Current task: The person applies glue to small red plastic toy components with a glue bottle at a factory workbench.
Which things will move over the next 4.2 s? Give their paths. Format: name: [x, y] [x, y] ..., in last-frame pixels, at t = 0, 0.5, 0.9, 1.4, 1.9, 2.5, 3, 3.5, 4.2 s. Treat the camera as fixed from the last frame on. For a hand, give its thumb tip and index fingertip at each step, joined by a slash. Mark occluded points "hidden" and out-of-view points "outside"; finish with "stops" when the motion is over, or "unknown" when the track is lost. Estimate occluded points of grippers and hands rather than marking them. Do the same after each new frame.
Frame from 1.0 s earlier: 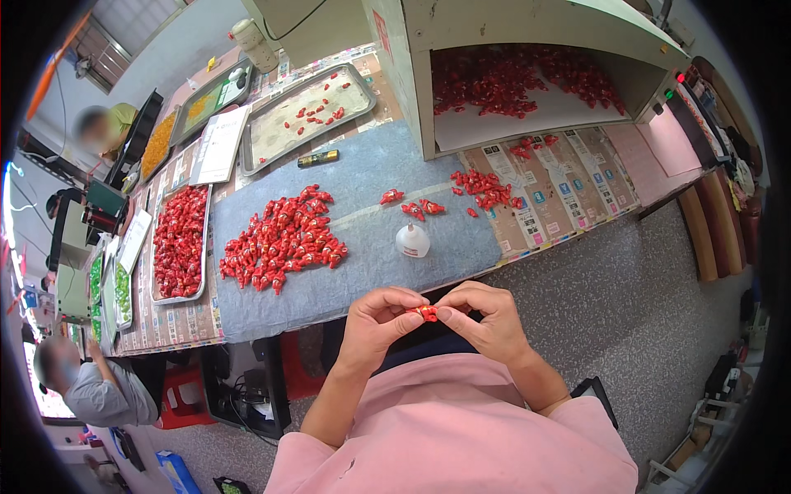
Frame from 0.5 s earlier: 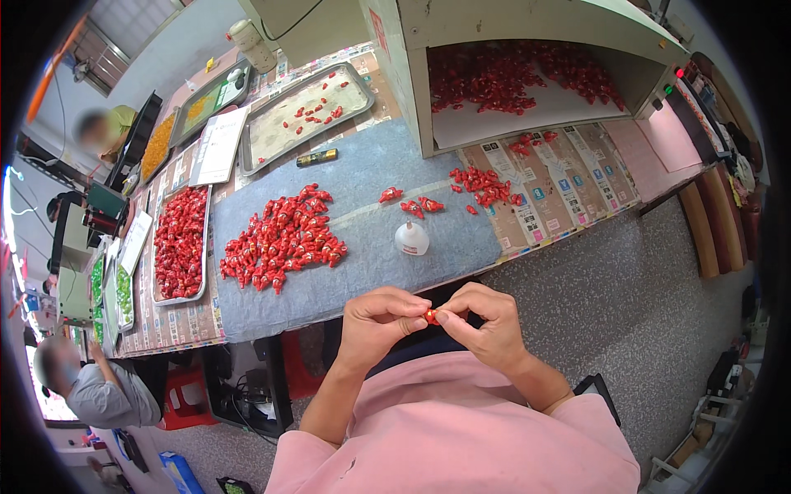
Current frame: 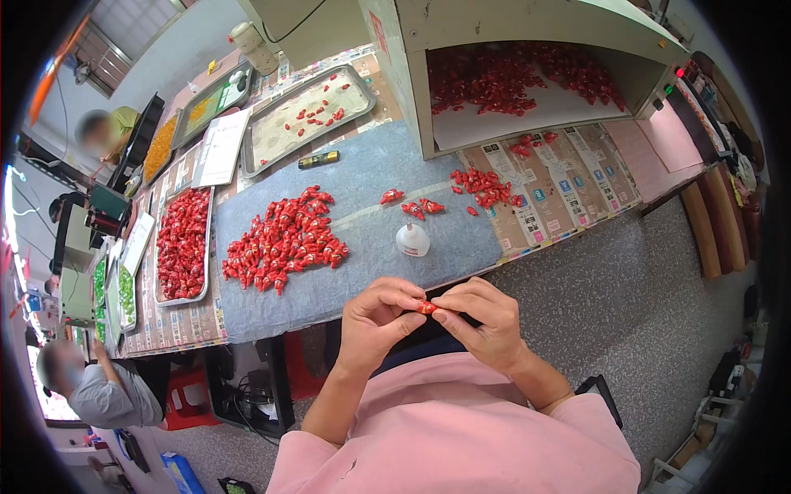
small red plastic toy: [426, 308] [426, 307] [422, 308] [397, 285] [348, 262] hidden hidden [347, 263] [347, 263]
small red plastic toy: [392, 196] [392, 196] [392, 196] [392, 196] [392, 196] [392, 197] [393, 228] [402, 276] [409, 277]
white glue bottle: [413, 241] [413, 241] [413, 241] [413, 241] [413, 241] [467, 257] [470, 278] [480, 292] [472, 293]
left hand: [425, 320]/[415, 307] [423, 319]/[416, 306] [422, 318]/[413, 302] [398, 294]/[391, 283] [344, 272]/[336, 266] [387, 208]/[391, 190] [388, 235]/[394, 220] [400, 285]/[406, 267] [408, 287]/[412, 270]
right hand: [436, 314]/[437, 304] [437, 311]/[438, 303] [436, 310]/[434, 303] [437, 293]/[435, 282] [419, 252]/[427, 219] [454, 268]/[464, 233] [454, 295]/[461, 255] [458, 308]/[479, 277] [450, 310]/[473, 279]

